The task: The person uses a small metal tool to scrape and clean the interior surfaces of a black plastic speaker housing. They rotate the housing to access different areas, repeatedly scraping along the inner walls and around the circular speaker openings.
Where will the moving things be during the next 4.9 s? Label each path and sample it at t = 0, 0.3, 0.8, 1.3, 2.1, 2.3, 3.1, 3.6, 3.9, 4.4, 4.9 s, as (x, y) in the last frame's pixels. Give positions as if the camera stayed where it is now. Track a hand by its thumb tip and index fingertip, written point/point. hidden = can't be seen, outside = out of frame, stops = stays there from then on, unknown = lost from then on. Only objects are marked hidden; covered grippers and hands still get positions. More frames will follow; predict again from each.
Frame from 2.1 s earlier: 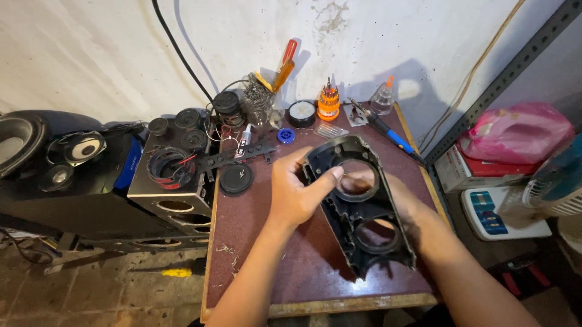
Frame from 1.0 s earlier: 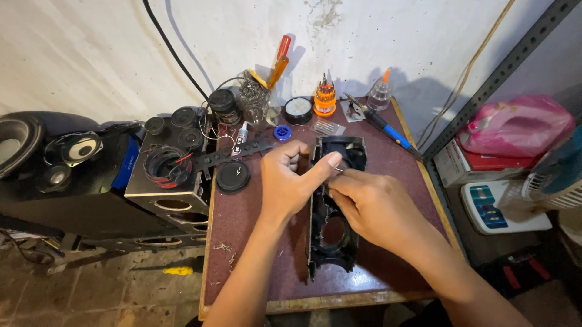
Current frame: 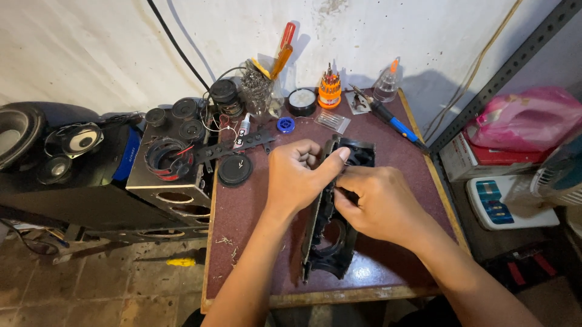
left hand: (339, 150)/(325, 162) (340, 152)/(325, 163) (338, 150)/(326, 163) (327, 144)/(325, 164) (344, 152)/(309, 175) (348, 156)/(327, 178) (343, 156)/(327, 164) (341, 155)/(328, 162) (340, 153)/(327, 160) (337, 148)/(325, 159) (336, 146)/(320, 156)
right hand: (335, 188)/(337, 198) (336, 187)/(339, 198) (348, 181)/(338, 181) (359, 177)/(350, 174) (355, 196)/(346, 188) (356, 205)/(353, 206) (347, 188)/(352, 194) (351, 186)/(338, 183) (354, 186)/(341, 184) (351, 174)/(343, 177) (355, 164)/(347, 167)

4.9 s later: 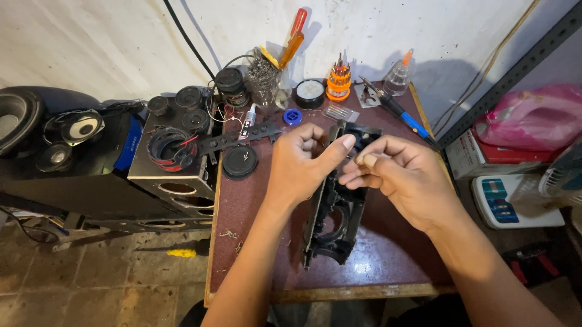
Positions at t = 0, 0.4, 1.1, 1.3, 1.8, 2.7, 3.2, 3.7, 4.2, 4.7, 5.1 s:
black plastic speaker housing: (339, 194) (342, 191) (332, 173) (332, 175) (329, 192) (326, 210) (325, 211) (325, 208) (335, 151) (340, 165) (341, 177)
left hand: (349, 139)/(331, 150) (346, 136)/(330, 155) (313, 127)/(298, 152) (318, 128)/(304, 152) (345, 139)/(314, 154) (361, 161)/(337, 165) (359, 162)/(337, 167) (355, 158)/(337, 161) (298, 126)/(304, 134) (324, 131)/(324, 117) (317, 178)/(316, 180)
right hand: (367, 159)/(359, 162) (402, 159)/(393, 158) (386, 191)/(390, 199) (371, 236)/(396, 230) (356, 183)/(354, 179) (349, 191)/(352, 199) (347, 188)/(357, 195) (344, 189)/(353, 194) (354, 196)/(348, 175) (371, 166)/(364, 172) (367, 169)/(365, 171)

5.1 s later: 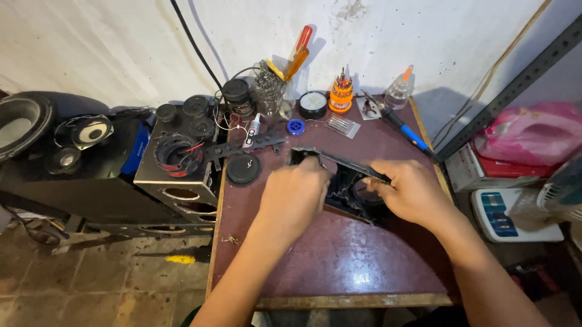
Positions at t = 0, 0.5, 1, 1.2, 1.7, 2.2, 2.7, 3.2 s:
left hand: (319, 186)/(318, 188) (326, 200)/(322, 195) (332, 197)/(325, 195) (330, 200)/(328, 194) (329, 193)/(326, 193) (331, 187)/(331, 183) (329, 203)/(325, 195) (332, 200)/(325, 197)

